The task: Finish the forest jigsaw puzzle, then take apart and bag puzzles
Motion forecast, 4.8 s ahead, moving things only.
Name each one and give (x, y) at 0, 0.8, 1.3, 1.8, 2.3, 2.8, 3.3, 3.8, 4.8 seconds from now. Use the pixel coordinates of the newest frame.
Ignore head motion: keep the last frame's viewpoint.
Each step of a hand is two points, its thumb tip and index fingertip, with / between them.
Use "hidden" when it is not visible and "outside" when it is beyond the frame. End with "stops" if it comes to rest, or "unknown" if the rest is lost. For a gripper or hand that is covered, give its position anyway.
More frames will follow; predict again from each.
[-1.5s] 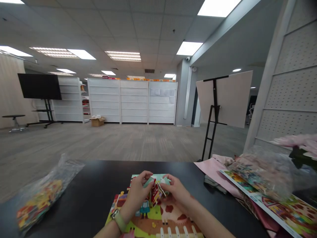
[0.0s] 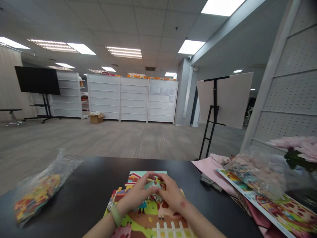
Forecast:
colorful farm jigsaw puzzle pieces: (151, 212) (152, 209) (148, 206) (149, 205) (150, 203) (155, 205) (155, 205) (153, 209) (155, 210)
left hand: (155, 189)/(158, 178) (145, 186)/(152, 175) (146, 184)/(154, 174) (145, 186)/(153, 176) (140, 177)/(138, 165) (149, 190)/(147, 168) (144, 176)/(149, 168) (143, 174)/(145, 170) (155, 191)/(158, 180)
right hand: (157, 188)/(154, 176) (170, 177)/(170, 174) (164, 186)/(164, 182) (163, 177)/(166, 174) (165, 178)/(162, 176) (165, 181)/(163, 172) (170, 172)/(168, 166) (164, 180)/(162, 177) (161, 180)/(158, 184)

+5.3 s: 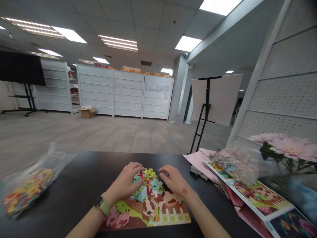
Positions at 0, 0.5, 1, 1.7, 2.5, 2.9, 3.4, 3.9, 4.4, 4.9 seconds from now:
colorful farm jigsaw puzzle pieces: (148, 200) (144, 208) (146, 209) (146, 213) (148, 210) (144, 210) (143, 205) (146, 194) (147, 193) (146, 207)
left hand: (142, 184)/(147, 175) outside outside/(168, 224) outside/(150, 230) outside/(142, 215) (131, 219)/(136, 203) (126, 205)/(130, 193) (146, 231)/(154, 222) outside/(154, 217) outside
right hand: (161, 177)/(157, 174) outside/(174, 230) (188, 236)/(183, 205) (179, 234)/(173, 212) outside/(164, 216) (178, 232)/(168, 219) (160, 224)/(153, 214) (163, 227)/(156, 204) (167, 213)/(162, 201) (178, 232)/(169, 224)

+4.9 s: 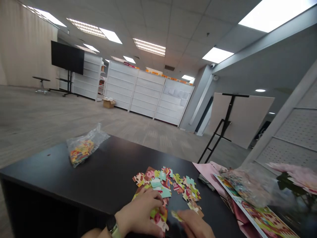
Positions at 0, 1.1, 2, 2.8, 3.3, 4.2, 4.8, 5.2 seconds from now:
colorful farm jigsaw puzzle pieces: (162, 190) (164, 186) (166, 189) (165, 186) (162, 188) (153, 189) (152, 186) (156, 181)
left hand: (166, 237)/(166, 218) (152, 201)/(158, 201) (164, 212)/(175, 214) (166, 212)/(182, 217) (146, 226)/(154, 202) (136, 180)/(141, 173) (147, 173)/(151, 165) (155, 174)/(158, 168)
right hand: (186, 216)/(178, 208) (167, 206)/(161, 202) (180, 211)/(174, 207) (182, 212)/(179, 200) (183, 212)/(184, 196) (176, 179)/(170, 172) (158, 183)/(159, 173) (161, 174)/(157, 170)

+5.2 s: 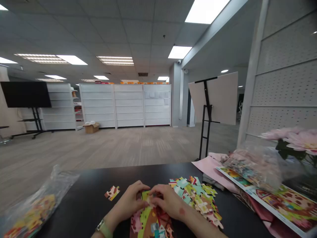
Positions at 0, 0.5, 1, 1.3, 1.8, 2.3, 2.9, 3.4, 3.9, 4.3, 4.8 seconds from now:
colorful farm jigsaw puzzle pieces: (151, 216) (154, 215) (153, 213) (152, 210) (152, 208) (147, 219) (149, 207) (151, 208) outside outside outside
left hand: (149, 204)/(152, 192) (147, 190)/(149, 180) (156, 202)/(156, 190) (151, 188)/(152, 191) (150, 188)/(152, 176) (145, 185)/(142, 176) (147, 196)/(144, 191) (146, 198)/(148, 181) (139, 217)/(138, 205) outside/(135, 233) outside
right hand: (155, 202)/(150, 197) (157, 193)/(154, 191) (154, 191)/(153, 186) (155, 188)/(154, 185) (155, 186)/(152, 177) (155, 215)/(152, 199) (153, 206)/(157, 195) (153, 195)/(150, 181) (153, 191)/(150, 186) (156, 182)/(155, 175) (160, 183)/(158, 176)

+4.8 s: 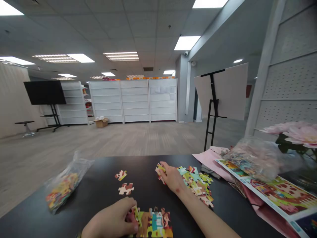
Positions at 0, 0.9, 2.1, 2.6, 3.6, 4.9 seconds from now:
colorful farm jigsaw puzzle pieces: (151, 221) (144, 199) (167, 206) (175, 228) (152, 196) (152, 195)
left hand: (132, 229)/(133, 219) (140, 202)/(136, 198) (167, 203)/(166, 210) outside/(179, 209) (151, 195)/(154, 175) (145, 198)/(149, 186)
right hand: (161, 169)/(159, 164) (158, 166)/(157, 163) (160, 164)/(161, 164) (158, 165)/(160, 164) (153, 175)/(149, 174) (160, 197)/(149, 188)

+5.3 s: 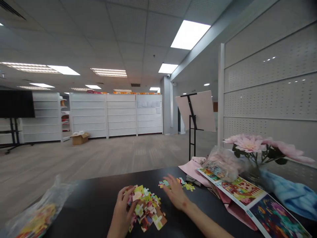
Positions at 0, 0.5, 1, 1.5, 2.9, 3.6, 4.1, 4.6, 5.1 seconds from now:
colorful farm jigsaw puzzle pieces: (147, 208) (147, 205) (144, 208) (142, 210) (147, 208) (141, 204) (137, 205) (151, 208) (140, 208)
left hand: (135, 198)/(136, 188) (141, 188)/(142, 181) (136, 210)/(136, 189) (131, 196)/(134, 200) outside/(151, 222) (138, 224)/(133, 197) unknown
right hand: (164, 189)/(163, 180) (161, 204)/(158, 191) (154, 214)/(150, 199) (151, 203)/(146, 190) (157, 196)/(156, 186) (143, 206)/(141, 192) (145, 220)/(137, 203) (176, 199)/(171, 195) (140, 203)/(137, 192)

